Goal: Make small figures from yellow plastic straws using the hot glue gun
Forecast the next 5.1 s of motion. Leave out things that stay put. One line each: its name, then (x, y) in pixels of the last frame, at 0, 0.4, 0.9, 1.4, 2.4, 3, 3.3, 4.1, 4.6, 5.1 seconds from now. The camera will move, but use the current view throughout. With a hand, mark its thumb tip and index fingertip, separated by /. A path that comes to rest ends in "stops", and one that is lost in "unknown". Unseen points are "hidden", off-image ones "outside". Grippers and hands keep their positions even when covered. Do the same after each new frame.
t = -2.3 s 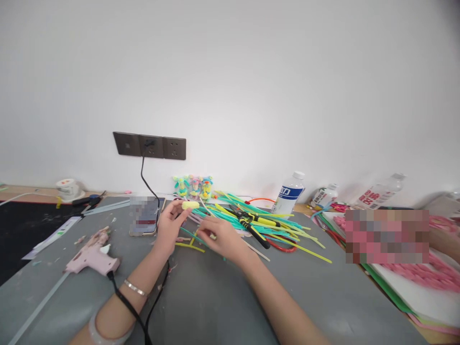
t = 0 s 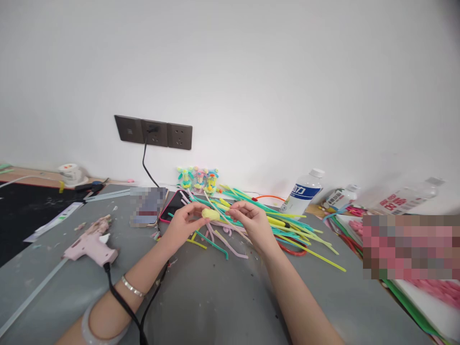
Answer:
short yellow pipe-cleaner piece: (224, 204) (223, 205) (219, 218) (219, 220) hidden hidden hidden hidden hidden hidden
right hand: (229, 209)/(231, 210) (231, 209)/(231, 209) (221, 214)/(223, 217) (221, 215)/(222, 218) (216, 216)/(216, 210) (219, 214)/(216, 210) (218, 214)/(219, 210) (216, 218)/(217, 212) (216, 218)/(218, 217) (219, 216)/(221, 215)

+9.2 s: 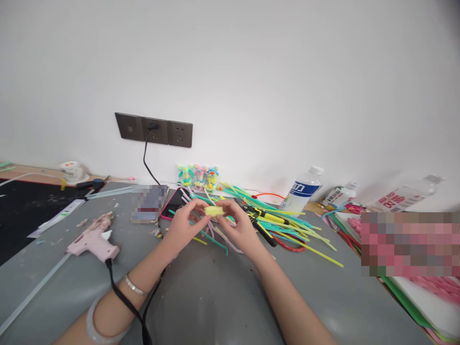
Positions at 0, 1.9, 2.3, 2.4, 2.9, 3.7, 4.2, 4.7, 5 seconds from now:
yellow pipe-cleaner figure body: (213, 211) (202, 201) (201, 199) (201, 199) (201, 202) stops
pink hot glue gun: (93, 241) (85, 219) (202, 188) (228, 200) (234, 210) (235, 211) (238, 210) (243, 209) (235, 213)
left hand: (209, 215)/(210, 211) (201, 205)/(198, 200) (197, 198)/(196, 193) (200, 201)/(197, 197) (202, 207)/(201, 202) stops
right hand: (218, 214)/(215, 206) (88, 232)/(91, 228) (203, 195)/(186, 205) (229, 204)/(215, 210) (237, 216)/(224, 225) (237, 217)/(229, 229) (238, 216)/(229, 228) (242, 215)/(237, 228) (237, 220)/(230, 232)

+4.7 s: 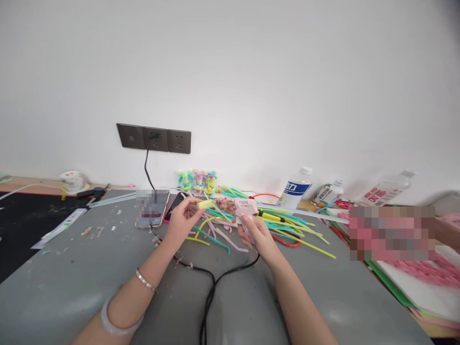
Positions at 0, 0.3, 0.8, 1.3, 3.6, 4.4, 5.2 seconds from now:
pink hot glue gun: (242, 209) (236, 213) (237, 212) (241, 210) (113, 241) stops
right hand: (242, 215)/(238, 227) (238, 220)/(232, 232) (239, 218)/(233, 229) (241, 216)/(236, 228) (165, 224)/(157, 220) (224, 219)/(227, 223) (230, 209)/(229, 209)

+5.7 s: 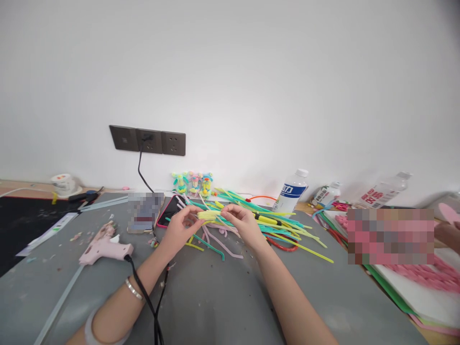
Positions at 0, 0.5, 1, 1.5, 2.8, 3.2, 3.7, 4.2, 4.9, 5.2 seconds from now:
right hand: (221, 212)/(222, 215) (217, 215)/(220, 218) (215, 216)/(218, 220) (214, 217)/(217, 220) (211, 220)/(210, 218) (209, 221)/(209, 217) (211, 220)/(211, 217) (211, 219)/(211, 220) stops

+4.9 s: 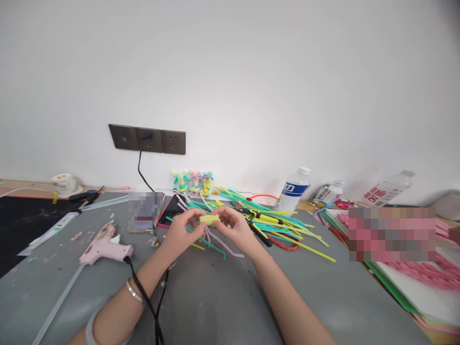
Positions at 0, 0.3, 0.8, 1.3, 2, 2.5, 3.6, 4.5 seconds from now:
yellow pipe-cleaner figure body: (209, 219) (208, 220) (211, 216) (203, 226) (204, 229) (202, 228) (205, 222) (207, 223)
left hand: (204, 223)/(208, 219) (205, 224)/(207, 221) (209, 224)/(209, 209) (213, 231)/(220, 215) (213, 235)/(223, 220) (210, 231)/(222, 217) (211, 226)/(215, 218) (210, 226)/(217, 215)
right hand: (211, 219)/(211, 219) (209, 220)/(210, 220) (214, 217)/(216, 214) (206, 231)/(201, 217) (208, 235)/(202, 223) (204, 235)/(199, 221) (211, 222)/(206, 221) (209, 221)/(209, 222)

